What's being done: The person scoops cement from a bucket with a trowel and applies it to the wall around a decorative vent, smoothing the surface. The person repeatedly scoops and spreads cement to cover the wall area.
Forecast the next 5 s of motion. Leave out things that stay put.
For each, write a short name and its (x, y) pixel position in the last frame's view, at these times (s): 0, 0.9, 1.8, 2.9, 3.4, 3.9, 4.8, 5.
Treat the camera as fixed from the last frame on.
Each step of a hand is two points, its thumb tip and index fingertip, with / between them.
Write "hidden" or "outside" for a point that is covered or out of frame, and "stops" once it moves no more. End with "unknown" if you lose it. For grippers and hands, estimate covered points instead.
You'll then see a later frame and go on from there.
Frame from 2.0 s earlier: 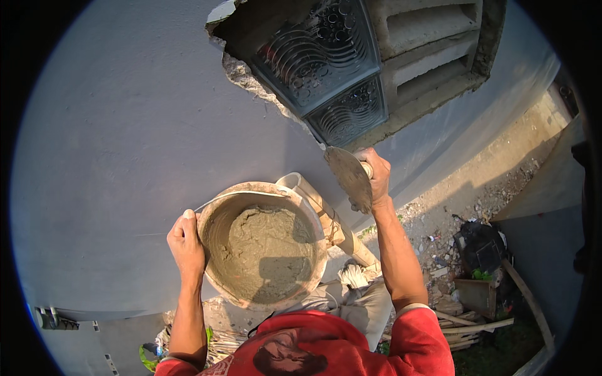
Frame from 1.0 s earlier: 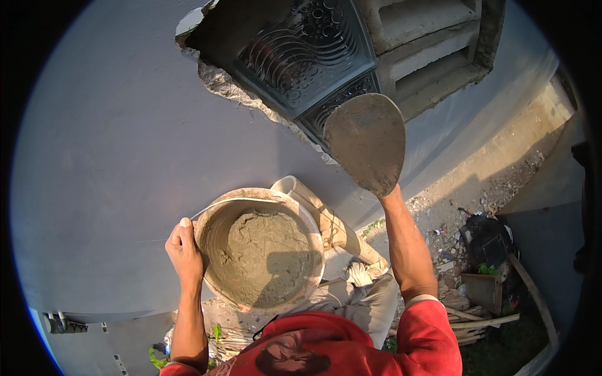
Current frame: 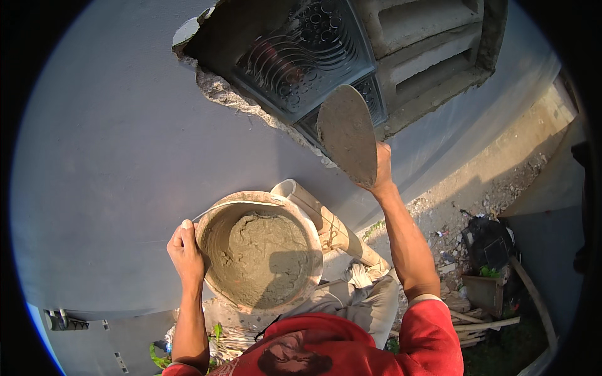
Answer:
metal trowel with wooden handle: (348, 135) (350, 143) (363, 216) (341, 181) (395, 192) (349, 167) (416, 225) (336, 175)
right hand: (340, 156)/(346, 147) (335, 197)/(349, 185) (360, 206)/(372, 200) (351, 180)/(360, 183) (356, 181)/(367, 181) (358, 197)/(365, 194) (361, 182)/(370, 186) (352, 183)/(361, 183)

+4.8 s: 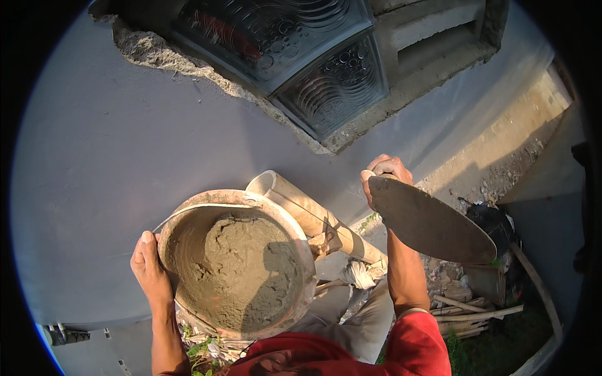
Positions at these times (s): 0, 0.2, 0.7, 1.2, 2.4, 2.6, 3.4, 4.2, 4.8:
metal trowel with wooden handle: (428, 221) (329, 164) (441, 225) (331, 164) (345, 164) (321, 147) (329, 157) (338, 160) (381, 188)
right hand: (360, 171)/(371, 175) (348, 172)/(359, 173) (367, 177)/(380, 180) (350, 177)/(361, 179) (354, 169)/(364, 171) (351, 169)/(358, 167) (349, 177)/(359, 177) (350, 177)/(360, 176) (354, 177)/(360, 176)

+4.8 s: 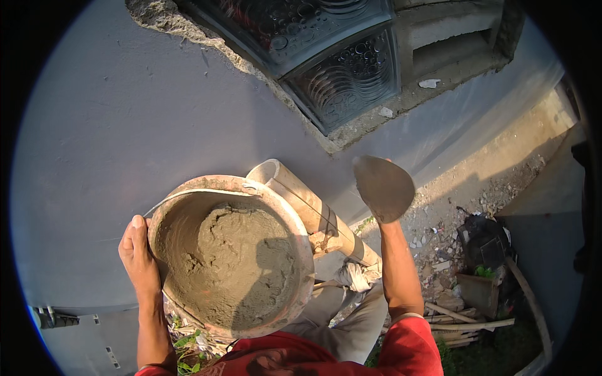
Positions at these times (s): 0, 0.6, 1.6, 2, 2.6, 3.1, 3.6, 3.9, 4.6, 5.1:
metal trowel with wooden handle: (385, 189) (414, 182) (388, 167) (368, 159) (362, 167) (375, 168) (360, 176) (358, 176) (358, 173) (361, 150)
left hand: (136, 220)/(154, 229) (136, 218)/(154, 230) (137, 217)/(154, 228) (137, 219)/(155, 229) (146, 216)/(160, 231) (146, 215)/(163, 231) (145, 211)/(161, 224) (148, 215)/(163, 227) stops
right hand: (358, 175)/(365, 174) (355, 170)/(366, 172) (351, 169)/(364, 170) (360, 185)/(369, 178) (385, 220)/(391, 200) (395, 218)/(402, 204) (397, 209)/(409, 199) (398, 209)/(409, 200) (398, 206)/(409, 200) (406, 212)/(411, 198)

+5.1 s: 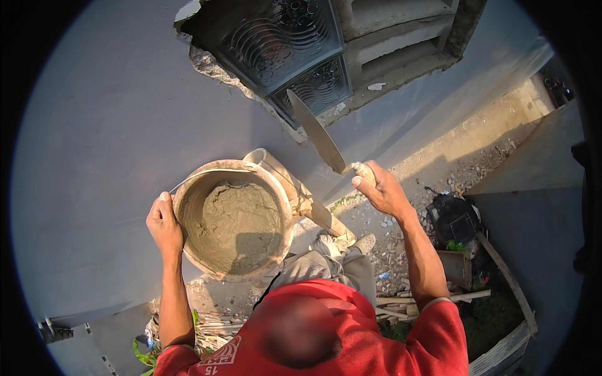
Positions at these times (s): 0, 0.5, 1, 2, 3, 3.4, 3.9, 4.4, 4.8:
metal trowel with wooden handle: (321, 139) (315, 123) (280, 114) (273, 111) (318, 138) (325, 131) (313, 102) (323, 105) (301, 115)
left hand: (165, 194)/(175, 203) (165, 193)/(176, 203) (164, 195)/(174, 207) (162, 197)/(173, 208) (164, 200)/(173, 212) (163, 197)/(172, 211) stops
right hand: (354, 180)/(360, 172) (340, 171)/(349, 157) (310, 139)/(316, 130) (309, 131)/(317, 125) (341, 160)/(347, 151) (345, 155)/(349, 146) (300, 155)/(310, 146) (291, 151)/(298, 146) (286, 151)/(293, 147)

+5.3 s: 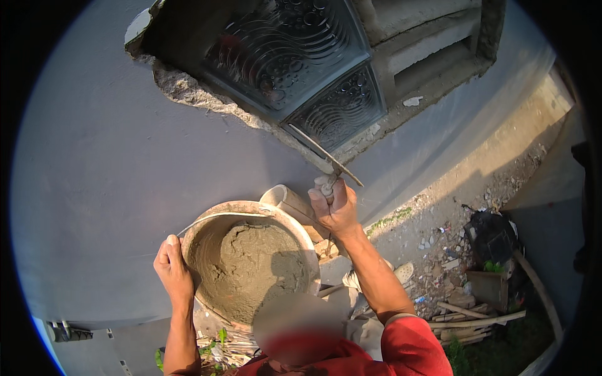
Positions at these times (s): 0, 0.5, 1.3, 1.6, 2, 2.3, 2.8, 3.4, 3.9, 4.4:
metal trowel with wooden handle: (328, 157) (326, 147) (314, 129) (282, 99) (323, 117) (326, 138) (304, 140) (298, 136) (291, 136) (309, 138)
right hand: (309, 188)/(319, 181) (304, 190)/(315, 181) (305, 186)/(317, 178) (289, 176)/(300, 163) (309, 183)/(321, 178) (316, 190)/(325, 184) (306, 187)/(319, 181) stops

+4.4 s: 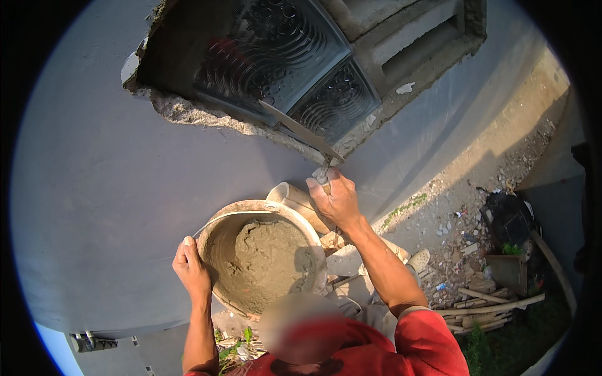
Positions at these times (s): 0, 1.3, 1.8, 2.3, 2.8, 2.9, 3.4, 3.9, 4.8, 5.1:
metal trowel with wooden handle: (308, 135) (303, 147) (336, 164) (369, 145) (345, 173) (370, 151) (342, 176) (355, 162) (440, 103) (415, 118)
left hand: (187, 239)/(201, 248) (186, 238)/(198, 252) (191, 237)/(205, 245) (193, 236)/(208, 241) (193, 235)/(208, 241) (193, 235)/(208, 241) (192, 235)/(207, 241) (191, 234)/(206, 244) (193, 234)/(210, 238) (194, 234)/(210, 239)
right hand: (306, 181)/(319, 176) (315, 188)/(325, 183) (343, 217)/(351, 212) (350, 221)/(362, 218) (351, 225)/(364, 225) (353, 222)/(367, 222) (353, 225)/(367, 225) (352, 225)/(366, 226) (437, 147)/(449, 145) (430, 168)/(438, 161)

